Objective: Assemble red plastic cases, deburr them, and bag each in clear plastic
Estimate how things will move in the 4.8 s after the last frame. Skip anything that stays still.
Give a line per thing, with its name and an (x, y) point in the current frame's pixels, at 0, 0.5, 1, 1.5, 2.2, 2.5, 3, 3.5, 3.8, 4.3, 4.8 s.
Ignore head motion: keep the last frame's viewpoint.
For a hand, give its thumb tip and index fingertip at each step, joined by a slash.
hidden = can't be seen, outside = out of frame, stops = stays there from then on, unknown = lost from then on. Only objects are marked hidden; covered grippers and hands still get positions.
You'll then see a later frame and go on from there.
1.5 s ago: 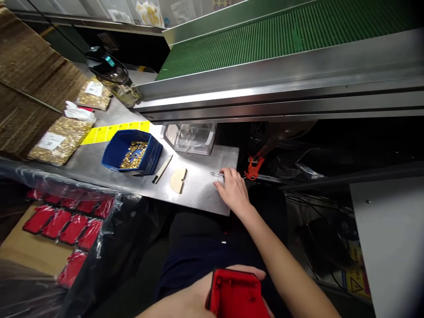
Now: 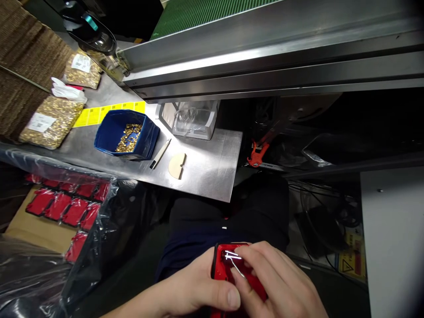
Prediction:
small metal nail clipper: (235, 259) (236, 259) (247, 258) (238, 257) (238, 256) (235, 254) (244, 252) (236, 258) (250, 252) (238, 260) (267, 201)
left hand: (248, 308)/(265, 282) (255, 311)/(263, 290) (248, 302)/(263, 282) (247, 309)/(258, 296) (247, 297)/(256, 288) (243, 309)/(253, 290) (235, 299)/(254, 284) (236, 304)/(251, 292) (234, 310)/(252, 298) (236, 301)/(250, 307) (220, 298)/(255, 254)
right hand: (241, 272)/(236, 258) (250, 266)/(238, 256) (260, 270)/(249, 260) (253, 270)/(242, 256) (251, 263)/(239, 254) (253, 268)/(240, 254) (255, 259)/(246, 251) (249, 266)/(237, 255) (265, 264)/(253, 253) (249, 270)/(240, 258) (262, 209)/(263, 204)

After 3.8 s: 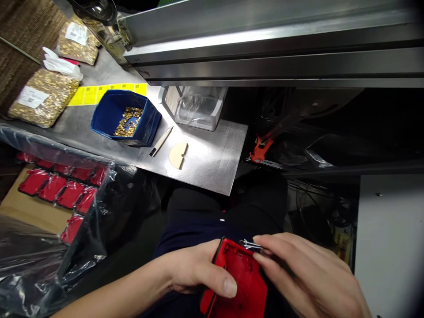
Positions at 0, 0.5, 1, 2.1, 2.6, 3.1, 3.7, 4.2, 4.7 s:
red and black plastic case: (237, 283) (236, 282) (230, 272) (149, 229) (140, 211) (184, 216) (221, 212) (223, 214) (217, 214)
small metal nail clipper: (252, 246) (238, 252) (269, 196) (204, 151) stops
left hand: (235, 302)/(251, 289) (238, 294)/(250, 299) (222, 290)/(255, 248) (134, 198)/(191, 209) (115, 207)/(164, 191) (170, 191)/(189, 189) (212, 201)/(223, 189) (207, 186)/(229, 201) (207, 193)/(225, 197)
right hand: (267, 258)/(256, 247) (250, 263)/(241, 251) (264, 204)/(265, 199) (173, 167)/(171, 169) (164, 173)/(164, 176) (188, 239)/(189, 244) (223, 224)/(213, 216) (222, 220)/(213, 209) (216, 220)/(207, 208)

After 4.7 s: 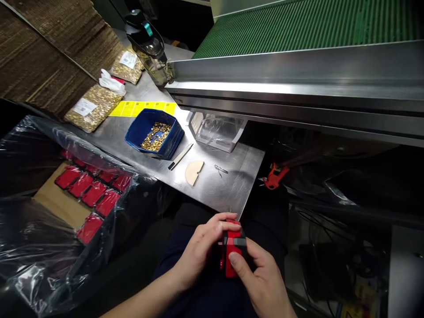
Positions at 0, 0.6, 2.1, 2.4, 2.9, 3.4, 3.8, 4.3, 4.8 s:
red and black plastic case: (233, 247) (226, 246) (226, 243) (227, 241) (223, 244) (222, 247) (226, 231) (222, 237) (225, 238)
left hand: (225, 224)/(241, 230) (207, 213)/(233, 237) (221, 219)/(233, 216) (227, 245)/(231, 215) (218, 214)/(228, 216) (221, 213)/(232, 217) (228, 231)/(227, 200) (213, 211)/(229, 206) (223, 235)/(225, 204)
right hand: (230, 254)/(222, 237) (223, 262)/(214, 247) (225, 257)/(218, 255) (227, 254)/(220, 250) (220, 266)/(218, 238) (220, 274)/(216, 234) (219, 260)/(221, 255) (216, 269)/(211, 251) (224, 269)/(222, 241)

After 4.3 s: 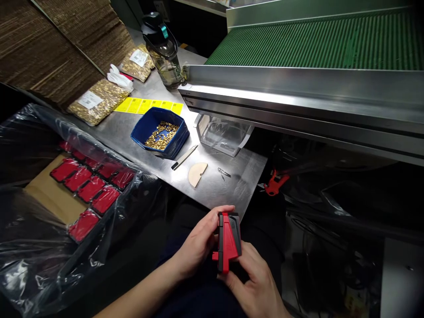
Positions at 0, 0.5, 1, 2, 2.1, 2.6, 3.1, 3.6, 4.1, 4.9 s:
red and black plastic case: (228, 240) (231, 241) (233, 237) (226, 244) (227, 246) (225, 232) (210, 208) (158, 256) (183, 259) (209, 258)
beige half-round sponge pad: (197, 173) (197, 173) (197, 173) (197, 173) (197, 173) (197, 173) (197, 173) (192, 177) (232, 198) (218, 255)
left hand: (219, 213)/(235, 209) (230, 237)/(231, 207) (235, 239)/(233, 209) (231, 232)/(228, 212) (231, 234)/(230, 218) (213, 211)/(221, 214) (202, 215)/(212, 197) (132, 240)/(177, 210) (175, 243)/(199, 222) (210, 223)/(221, 239)
right hand: (220, 272)/(216, 254) (229, 272)/(226, 244) (233, 257)/(229, 231) (243, 246)/(228, 230) (247, 242)/(231, 230) (242, 238)/(228, 231) (230, 217)/(219, 214) (197, 176)/(189, 170) (227, 201)/(228, 194) (224, 262)/(229, 265)

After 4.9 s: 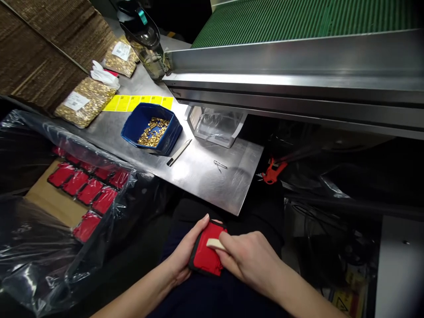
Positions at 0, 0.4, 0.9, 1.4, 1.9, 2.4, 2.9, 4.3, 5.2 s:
red and black plastic case: (208, 248) (206, 245) (203, 249) (203, 250) (204, 247) (204, 247) (204, 247) (190, 239) (169, 240)
beige half-round sponge pad: (217, 245) (222, 245) (220, 243) (222, 241) (217, 243) (214, 242) (211, 245) (215, 201) (178, 172)
orange-handled cutters: (273, 171) (273, 171) (273, 171) (273, 171) (273, 171) (273, 171) (273, 171) hidden (266, 194)
left hand: (207, 215)/(219, 229) (204, 212)/(216, 233) (200, 214)/(214, 235) (201, 216)/(214, 238) (202, 216)/(215, 231) (199, 217)/(214, 229) (200, 217)/(215, 229) (183, 213)/(203, 218) (160, 218)/(174, 210)
right hand: (222, 251)/(227, 253) (223, 247)/(229, 250) (219, 246)/(225, 251) (219, 250)/(227, 255) (220, 251)/(225, 253) (218, 251)/(224, 253) (217, 251)/(222, 252) (217, 194)/(217, 196) (274, 190)/(260, 184)

